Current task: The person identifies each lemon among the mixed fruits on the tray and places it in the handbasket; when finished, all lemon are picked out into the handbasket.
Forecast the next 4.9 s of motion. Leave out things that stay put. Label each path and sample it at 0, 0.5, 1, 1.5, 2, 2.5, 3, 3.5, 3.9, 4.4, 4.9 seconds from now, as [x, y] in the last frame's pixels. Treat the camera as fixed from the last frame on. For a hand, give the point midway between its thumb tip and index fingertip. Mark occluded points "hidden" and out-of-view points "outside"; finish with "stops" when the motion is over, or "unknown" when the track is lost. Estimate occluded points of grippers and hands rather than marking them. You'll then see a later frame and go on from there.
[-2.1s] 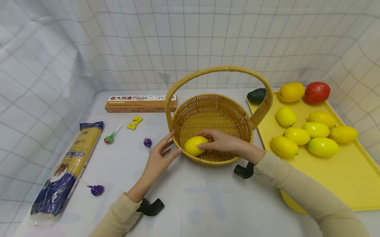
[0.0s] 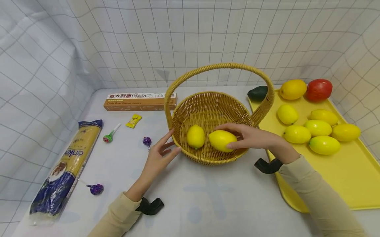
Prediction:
yellow lemon: [223, 140] [198, 146] [188, 128] stops
yellow lemon: [297, 134] [297, 134] [297, 134] [297, 134] [289, 140] [256, 146] [204, 149] [197, 143] stops
greenish-yellow lemon: [325, 145] [325, 145] [325, 145] [325, 145] [325, 145] [325, 145] [325, 145] [325, 145] [321, 148] [319, 149] [263, 152]
right hand: [214, 138] [195, 143] [222, 139] [300, 126] [279, 137] [248, 143] [194, 147] [201, 139] [292, 139] [309, 146] [253, 151]

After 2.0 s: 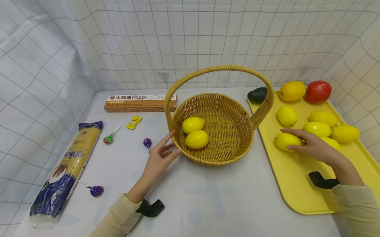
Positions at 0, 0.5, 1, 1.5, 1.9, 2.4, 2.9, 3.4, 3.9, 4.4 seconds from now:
yellow lemon: [289, 142] [256, 147] [204, 150] [197, 145] stops
greenish-yellow lemon: [329, 144] [329, 144] [329, 144] [329, 144] [323, 147] [318, 150] [263, 153] [217, 152] [216, 145] [216, 145]
right hand: [279, 138] [247, 145] [194, 149] [202, 140] [291, 140] [308, 147] [253, 153] [206, 152] [217, 139] [314, 124]

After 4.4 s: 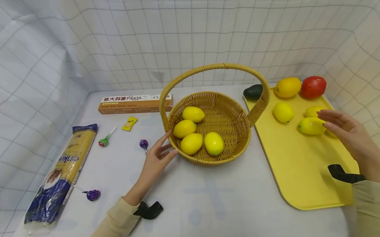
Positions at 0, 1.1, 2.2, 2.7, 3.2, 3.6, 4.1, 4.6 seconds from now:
greenish-yellow lemon: [312, 126] [228, 143] [226, 130] stops
yellow lemon: [283, 112] [283, 112] [283, 112] [283, 112] [281, 114] [270, 142] [201, 149] [208, 150]
right hand: [310, 121] [220, 141] [222, 138] [284, 98] [272, 110] [259, 138] [193, 147] [201, 145]

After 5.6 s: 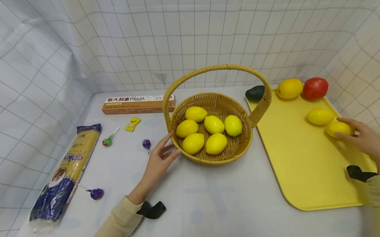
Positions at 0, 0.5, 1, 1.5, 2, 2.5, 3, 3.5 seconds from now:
yellow lemon: [340, 130] [302, 143] [219, 146] [219, 150] [226, 147] [225, 144] stops
yellow lemon: [320, 117] [320, 117] [320, 117] [320, 117] [320, 117] [320, 117] [316, 119] [283, 140]
right hand: [328, 123] [293, 142] [211, 144] [210, 149] [216, 145] [281, 128] [308, 116] [274, 139]

